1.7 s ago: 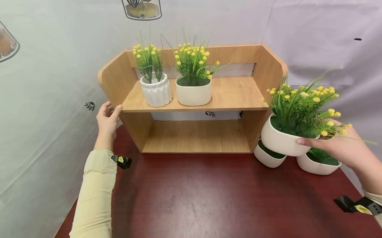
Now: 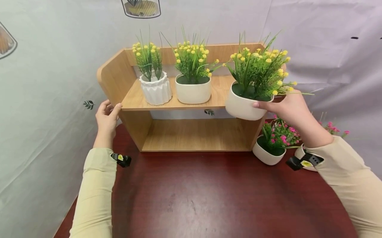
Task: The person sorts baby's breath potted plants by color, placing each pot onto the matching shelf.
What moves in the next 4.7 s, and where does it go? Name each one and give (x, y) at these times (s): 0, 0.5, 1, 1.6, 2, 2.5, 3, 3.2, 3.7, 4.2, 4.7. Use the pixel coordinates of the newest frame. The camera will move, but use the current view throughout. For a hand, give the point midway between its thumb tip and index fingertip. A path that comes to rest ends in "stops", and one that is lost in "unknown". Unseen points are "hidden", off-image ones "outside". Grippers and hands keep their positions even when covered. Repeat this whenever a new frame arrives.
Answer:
yellow baby's breath in oval white pot: (251, 89) (244, 83) (238, 81) (234, 77) stops
right hand: (259, 94) (249, 88) (248, 85) (246, 80) (244, 78) (246, 82) (258, 101) (264, 110) (271, 133) (276, 149) (277, 157)

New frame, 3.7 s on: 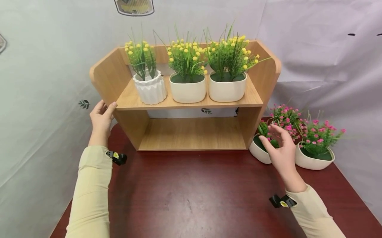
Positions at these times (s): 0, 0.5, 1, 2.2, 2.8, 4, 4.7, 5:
pink baby's breath in small oval white pot: (263, 143) (263, 143) (263, 143) (263, 151) (256, 155) (215, 154) (197, 144) (193, 142)
right hand: (266, 132) (272, 148) (274, 156) (274, 161) (267, 167) (228, 162) (209, 151) (203, 149)

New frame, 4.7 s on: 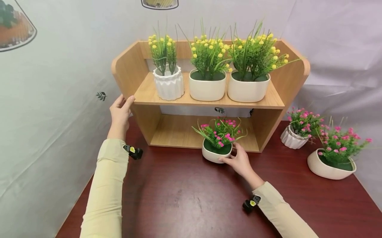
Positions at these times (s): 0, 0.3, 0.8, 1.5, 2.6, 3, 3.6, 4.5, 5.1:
pink baby's breath in small oval white pot: (218, 143) (213, 141) (207, 139) (197, 135) (183, 130) (181, 128) stops
right hand: (222, 151) (217, 149) (211, 146) (202, 143) (188, 139) (185, 138) (183, 137) (198, 142) (222, 148)

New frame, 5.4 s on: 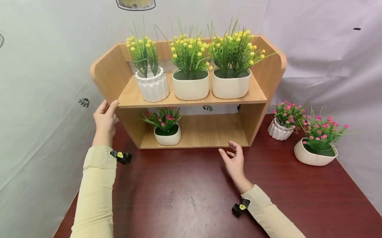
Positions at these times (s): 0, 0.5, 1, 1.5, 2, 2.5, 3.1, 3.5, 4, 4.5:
pink baby's breath in wide oval white pot: (318, 143) (318, 143) (318, 143) (318, 143) (318, 143) (317, 144) (317, 144) (315, 145) (313, 147) (307, 151)
right hand: (223, 147) (247, 149) (277, 154) (307, 158) (323, 158) (329, 154) (326, 152) (318, 155) (323, 157) (317, 161)

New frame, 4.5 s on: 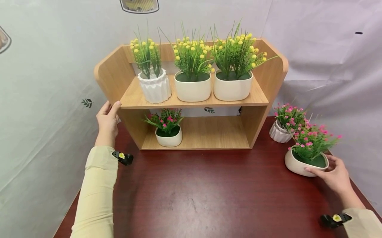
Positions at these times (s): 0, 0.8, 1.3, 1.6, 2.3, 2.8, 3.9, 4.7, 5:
pink baby's breath in wide oval white pot: (309, 154) (294, 158) (285, 158) (280, 159) (267, 157) (255, 154) (223, 147) (209, 140) (207, 138)
right hand: (319, 164) (304, 167) (295, 168) (290, 168) (276, 166) (263, 163) (229, 155) (214, 146) (212, 145)

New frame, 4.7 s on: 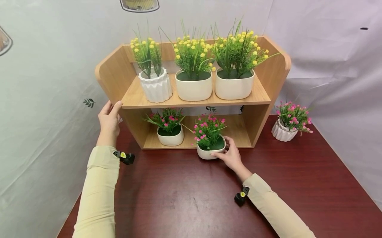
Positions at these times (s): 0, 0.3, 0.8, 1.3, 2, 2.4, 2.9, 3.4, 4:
pink baby's breath in wide oval white pot: (211, 139) (209, 137) (207, 133) (203, 130) (199, 127) stops
right hand: (216, 146) (214, 144) (211, 141) (209, 141) (205, 137) (206, 138) (219, 146) (240, 154) (273, 147)

